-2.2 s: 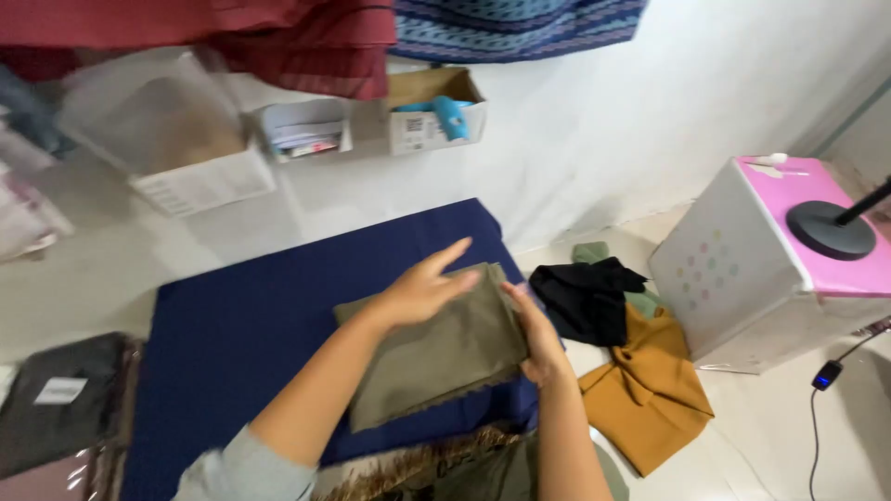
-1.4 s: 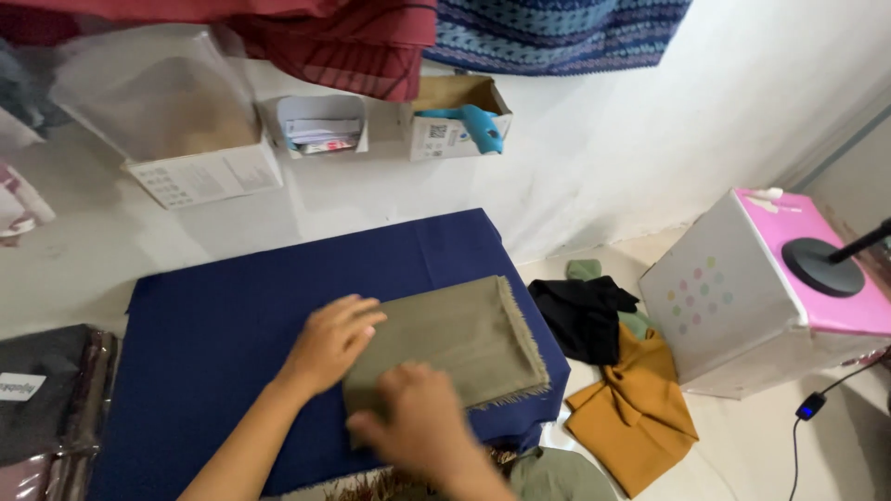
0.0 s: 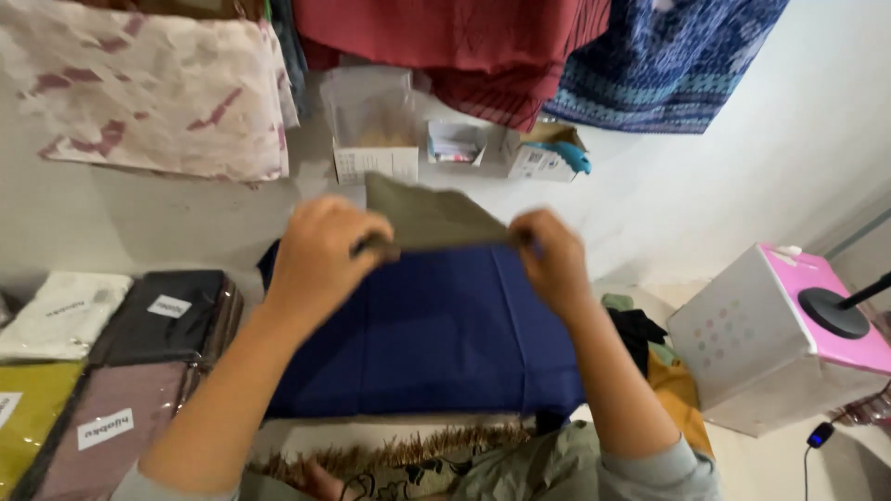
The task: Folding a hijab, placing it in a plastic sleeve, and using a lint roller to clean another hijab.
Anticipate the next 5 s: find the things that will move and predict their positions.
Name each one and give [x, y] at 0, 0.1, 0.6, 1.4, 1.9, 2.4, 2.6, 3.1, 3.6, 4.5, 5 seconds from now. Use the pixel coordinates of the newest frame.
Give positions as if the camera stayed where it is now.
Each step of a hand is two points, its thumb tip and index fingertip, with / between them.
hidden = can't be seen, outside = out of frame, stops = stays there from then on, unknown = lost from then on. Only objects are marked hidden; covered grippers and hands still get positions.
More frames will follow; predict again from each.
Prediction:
olive green hijab: [439, 218] [424, 257] [419, 345] [416, 299] [409, 296] [410, 292] [406, 297] [407, 305] [408, 309] [411, 307] [474, 317]
left hand: [383, 252]/[385, 237] [373, 304]/[379, 299] [367, 410]/[407, 365] [378, 283]/[367, 296] [368, 285]/[351, 293] [377, 277]/[356, 289] [379, 278]/[354, 281] [370, 327]/[383, 311] [373, 288]/[362, 308] [393, 260]/[386, 273] [345, 98]/[337, 91]
right hand: [514, 234]/[509, 231] [504, 293]/[496, 298] [487, 401]/[443, 359] [454, 281]/[460, 287] [449, 273]/[458, 277] [439, 274]/[453, 274] [435, 277]/[450, 276] [466, 326]/[443, 303] [440, 292]/[448, 307] [405, 304]/[392, 276] [478, 304]/[469, 288]

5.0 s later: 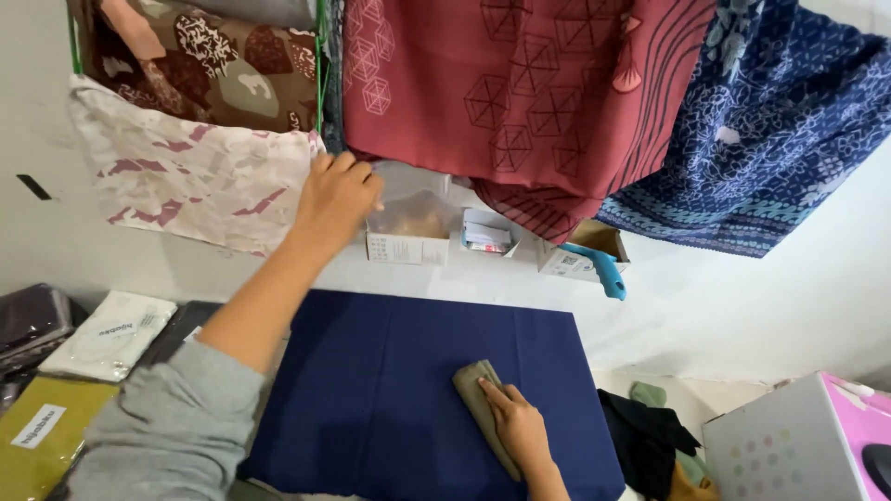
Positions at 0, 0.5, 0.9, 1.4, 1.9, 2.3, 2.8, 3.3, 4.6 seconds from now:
olive green hijab: [484, 415] [491, 407] [487, 398] [488, 392] [481, 408] [480, 403] [485, 401] [484, 402] [479, 406]
clear plastic sleeve: [406, 199] [367, 221] [390, 395] [377, 402] [345, 409] [372, 386] [368, 367] [324, 325] [357, 366]
left hand: [379, 196]/[371, 190] [340, 239]/[348, 233] [361, 435]/[368, 432] [362, 451]/[358, 418] [363, 434]/[359, 413] [382, 377]/[373, 369] [290, 357]/[284, 361] [342, 362]/[349, 356] [395, 393]/[398, 381]
right hand: [491, 401]/[484, 380] [495, 401]/[487, 378] [496, 389]/[487, 371] [494, 386]/[485, 367] [485, 394]/[478, 377] [484, 385]/[477, 364] [489, 382]/[482, 361] [487, 382]/[481, 362] [487, 387]/[478, 368]

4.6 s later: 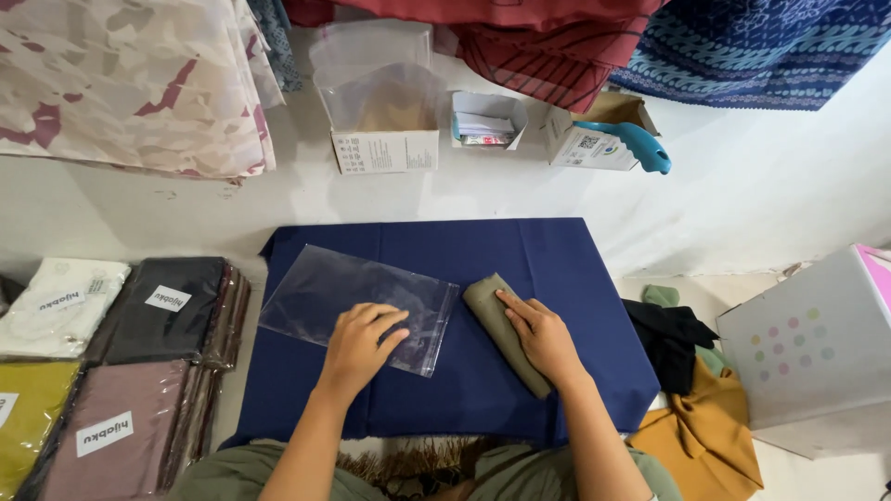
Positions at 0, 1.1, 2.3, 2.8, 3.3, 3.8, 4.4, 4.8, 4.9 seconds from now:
olive green hijab: [504, 334] [474, 349] [473, 349] [468, 326] [479, 341] [478, 340] [438, 321] [419, 310] [413, 307]
clear plastic sleeve: [359, 308] [367, 310] [413, 299] [402, 298] [413, 306] stops
left hand: [407, 332]/[408, 319] [405, 322]/[408, 321] [375, 335]/[368, 328] [398, 340]/[391, 341] [406, 328]/[362, 299] [472, 366]/[464, 328] [474, 369]/[459, 316] stops
right hand: [510, 312]/[497, 293] [476, 343]/[455, 339] [475, 334]/[467, 303] [458, 340]/[470, 284] [513, 402]/[445, 363] [532, 403]/[477, 351] [493, 377]/[459, 327] [470, 375]/[453, 346] [461, 368]/[448, 343]

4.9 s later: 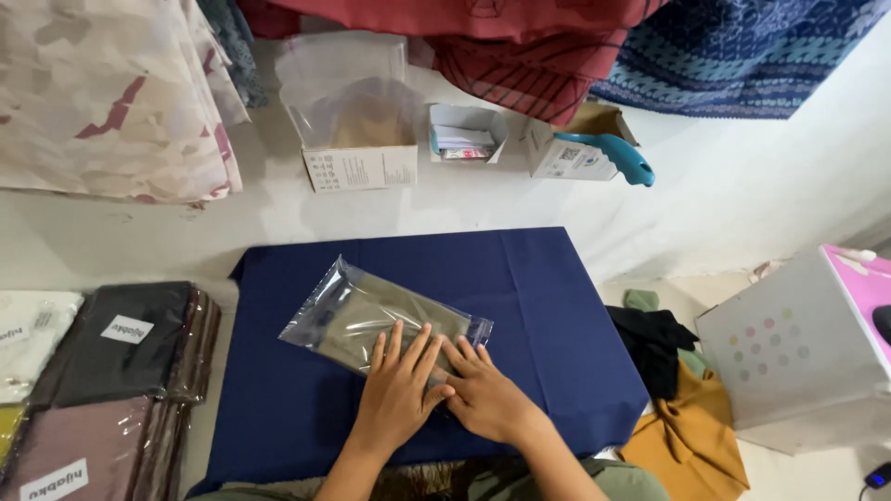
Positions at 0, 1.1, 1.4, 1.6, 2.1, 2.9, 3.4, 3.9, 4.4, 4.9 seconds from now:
olive green hijab: [394, 328] [375, 329] [390, 344] [397, 354] [390, 336] [383, 317] [401, 346] [403, 339] [401, 353] [401, 353]
clear plastic sleeve: [387, 327] [396, 341] [416, 343] [417, 351] [408, 334] [405, 315] [424, 344] [425, 338] [422, 352] [422, 352]
left hand: [457, 388]/[436, 339] [362, 338]/[342, 306] [367, 366]/[337, 351] [366, 329]/[341, 297] [381, 333]/[356, 300] [341, 313]/[308, 281] [342, 328]/[333, 291] [406, 350]/[382, 309] [298, 300]/[287, 274] [272, 296]/[264, 271]
right hand: [446, 391]/[432, 365] [469, 388]/[457, 371] [524, 330]/[533, 344] [435, 340]/[438, 303] [403, 348]/[434, 300] [498, 282]/[491, 277] [501, 322]/[499, 294] [415, 349]/[441, 302] [457, 150]/[456, 126] [464, 136]/[468, 133]

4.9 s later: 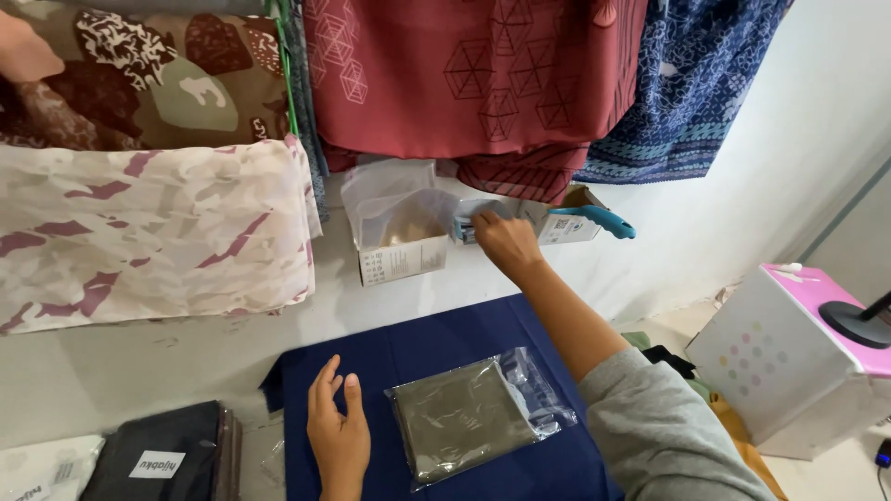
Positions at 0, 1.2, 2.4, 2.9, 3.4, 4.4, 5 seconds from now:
white hijabku label card: hidden [539, 387] [515, 389] [517, 387] [521, 381] [511, 391] [504, 405]
left hand: [353, 380]/[337, 361] [402, 389]/[391, 374] [452, 421]/[445, 406] stops
right hand: [483, 224]/[486, 222] [543, 388]/[545, 388] [520, 383]/[515, 384] [512, 395]/[514, 390] [524, 384]/[519, 380] [524, 389]/[517, 391] [509, 393]/[505, 388]

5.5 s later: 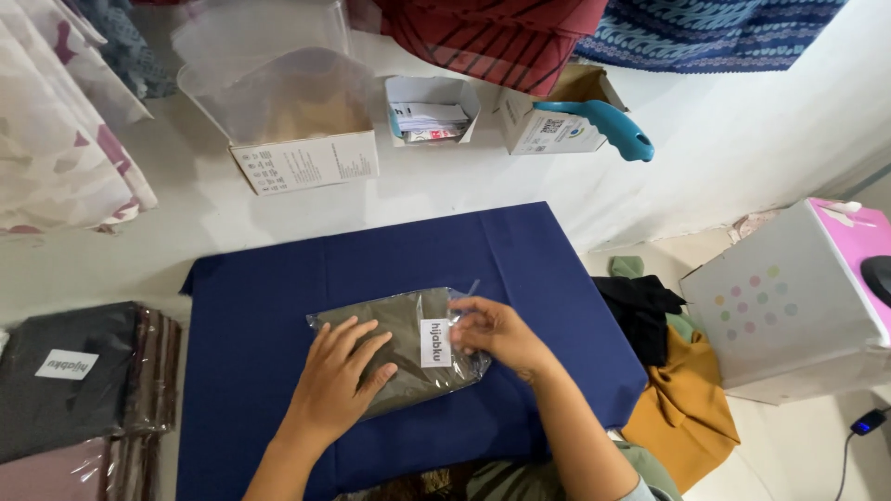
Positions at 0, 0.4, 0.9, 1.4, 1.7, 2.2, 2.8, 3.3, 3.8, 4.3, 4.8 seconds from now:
olive green hijab: [394, 351] [394, 349] [394, 352] [395, 350] [392, 353] [394, 348] [379, 339] [465, 171] [436, 316] [434, 318] [429, 323]
clear plastic sleeve: [404, 349] [405, 348] [405, 350] [402, 348] [399, 351] [416, 342] [406, 332] [467, 151] [449, 343] [445, 343] [431, 326]
white hijabku label card: [436, 342] [436, 343] [433, 344] [414, 340] [403, 343] [388, 345] [376, 332] hidden hidden hidden hidden
left hand: [395, 368]/[385, 337] [394, 367]/[385, 336] [394, 367]/[385, 337] [395, 367]/[385, 336] [396, 367]/[385, 336] [391, 363]/[379, 336] [440, 282]/[427, 270] [425, 184]/[400, 171] [418, 425]/[420, 414] [419, 427]/[419, 412] [407, 412]/[408, 404]
right hand: [457, 338]/[448, 306] [463, 335]/[463, 319] [462, 331]/[459, 307] [454, 331]/[451, 291] [450, 341]/[442, 292] [486, 329]/[488, 287] [527, 304]/[532, 282] [551, 301]/[550, 278] [533, 386]/[509, 350] [523, 379]/[506, 377] [509, 364]/[506, 363]

